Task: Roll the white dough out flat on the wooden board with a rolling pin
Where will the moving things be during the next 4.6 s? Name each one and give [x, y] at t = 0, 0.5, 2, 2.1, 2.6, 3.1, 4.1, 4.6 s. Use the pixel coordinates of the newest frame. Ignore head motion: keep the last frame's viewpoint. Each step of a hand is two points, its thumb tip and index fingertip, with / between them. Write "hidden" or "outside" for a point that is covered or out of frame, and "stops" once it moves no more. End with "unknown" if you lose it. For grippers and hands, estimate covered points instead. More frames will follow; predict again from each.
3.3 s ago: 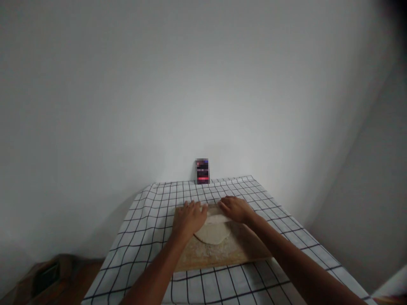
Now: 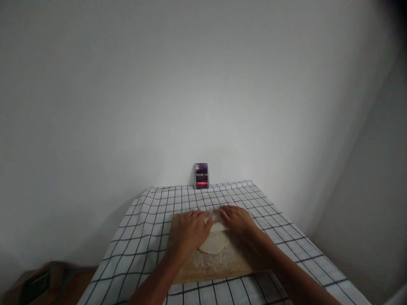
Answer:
pale wooden rolling pin: [216, 227] [214, 223] [216, 230] [217, 228] [217, 231] [217, 229] [220, 238] [216, 222]
right hand: [221, 211]/[220, 214] [221, 208]/[221, 212] [226, 216]/[221, 213] [226, 216]/[223, 214] [226, 220]/[222, 216] [226, 218]/[222, 216] [233, 231]/[227, 227] [224, 203]/[226, 211]

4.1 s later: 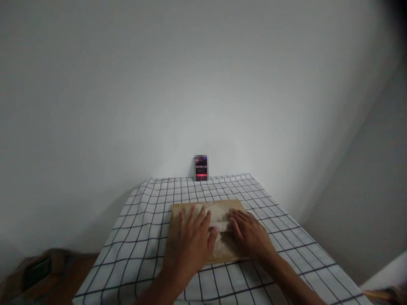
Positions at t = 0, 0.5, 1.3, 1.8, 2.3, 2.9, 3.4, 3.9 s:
pale wooden rolling pin: [218, 227] [214, 213] [217, 229] [211, 226] [206, 209] [212, 225] [209, 212] [209, 211]
left hand: [215, 230]/[213, 215] [208, 202]/[206, 205] [211, 231]/[213, 220] [203, 224]/[204, 214] [199, 197]/[198, 196] [204, 224]/[200, 211] [201, 202]/[200, 200] [203, 199]/[201, 198]
right hand: [231, 221]/[225, 218] [223, 195]/[224, 202] [230, 225]/[225, 222] [218, 216]/[217, 213] [213, 193]/[215, 200] [221, 219]/[218, 212] [216, 200]/[216, 206] [216, 195]/[218, 203]

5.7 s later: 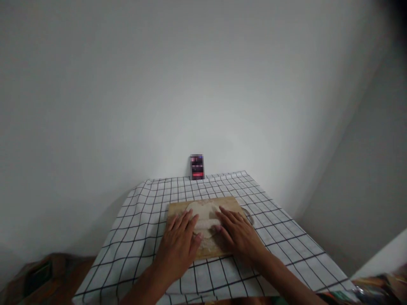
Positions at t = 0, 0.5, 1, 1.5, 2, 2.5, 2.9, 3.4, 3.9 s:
pale wooden rolling pin: [206, 224] [203, 204] [206, 216] [207, 216] [208, 209] [207, 211] [207, 212] [206, 221] [208, 219]
right hand: [217, 225]/[214, 212] [209, 188]/[210, 190] [216, 211]/[214, 205] [217, 205]/[216, 204] [214, 192]/[214, 194] unknown

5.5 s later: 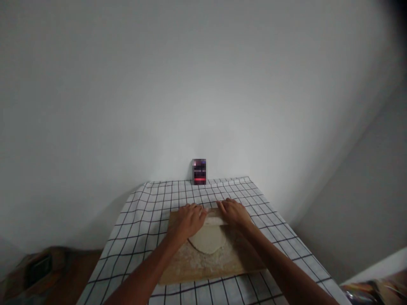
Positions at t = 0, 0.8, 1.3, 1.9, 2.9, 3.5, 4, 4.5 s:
pale wooden rolling pin: [212, 221] [209, 214] [212, 232] [221, 245] [224, 244] [226, 238] [213, 236] [209, 221]
flat white dough: [206, 236] [206, 236] [206, 236] [208, 231] [209, 237] [204, 241] [208, 245] [208, 245]
left hand: [204, 210]/[202, 211] [204, 198]/[200, 207] [206, 236]/[206, 222] [201, 231]/[203, 217] [211, 233]/[208, 223] [194, 226]/[187, 234] [201, 228]/[202, 223] [196, 208]/[196, 209]
right hand: [218, 202]/[221, 210] [217, 196]/[221, 202] [222, 223]/[221, 220] [226, 238]/[231, 235] [228, 237]/[234, 236] [231, 235]/[235, 235] [215, 239]/[227, 235] [216, 202]/[216, 205]

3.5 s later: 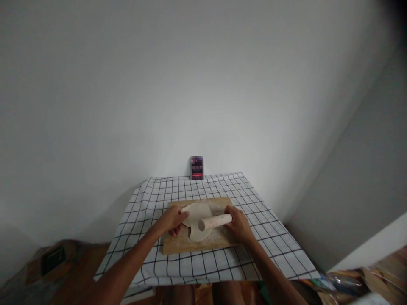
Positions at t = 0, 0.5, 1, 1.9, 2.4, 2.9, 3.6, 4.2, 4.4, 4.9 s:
pale wooden rolling pin: [218, 221] [207, 219] [204, 209] [207, 223] [204, 208] [206, 214] [206, 215] [204, 208] [207, 213] [209, 228]
left hand: [190, 212]/[186, 218] [197, 213]/[198, 209] [193, 198]/[193, 200] [203, 224]/[202, 212] [197, 194]/[195, 194] [200, 204]/[197, 201] [200, 206]/[199, 202] [197, 195]/[194, 198] [201, 203]/[198, 200] [197, 234]/[203, 227]
right hand: [222, 219]/[226, 219] [208, 222]/[219, 219] [210, 193]/[211, 196] [219, 216]/[215, 212] [211, 193]/[211, 195] [215, 203]/[213, 203] [215, 202]/[213, 202] unknown

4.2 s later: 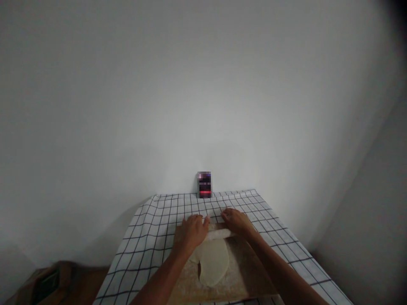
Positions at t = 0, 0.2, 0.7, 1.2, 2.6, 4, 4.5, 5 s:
pale wooden rolling pin: [216, 235] [220, 241] [224, 265] [214, 252] [213, 245] [217, 250] [218, 247] [217, 244]
left hand: [208, 218]/[204, 221] [212, 230]/[208, 224] [210, 275]/[216, 263] [203, 244]/[203, 235] [205, 226]/[204, 226] [211, 234]/[207, 225] [214, 234]/[209, 225] [213, 231]/[206, 224]

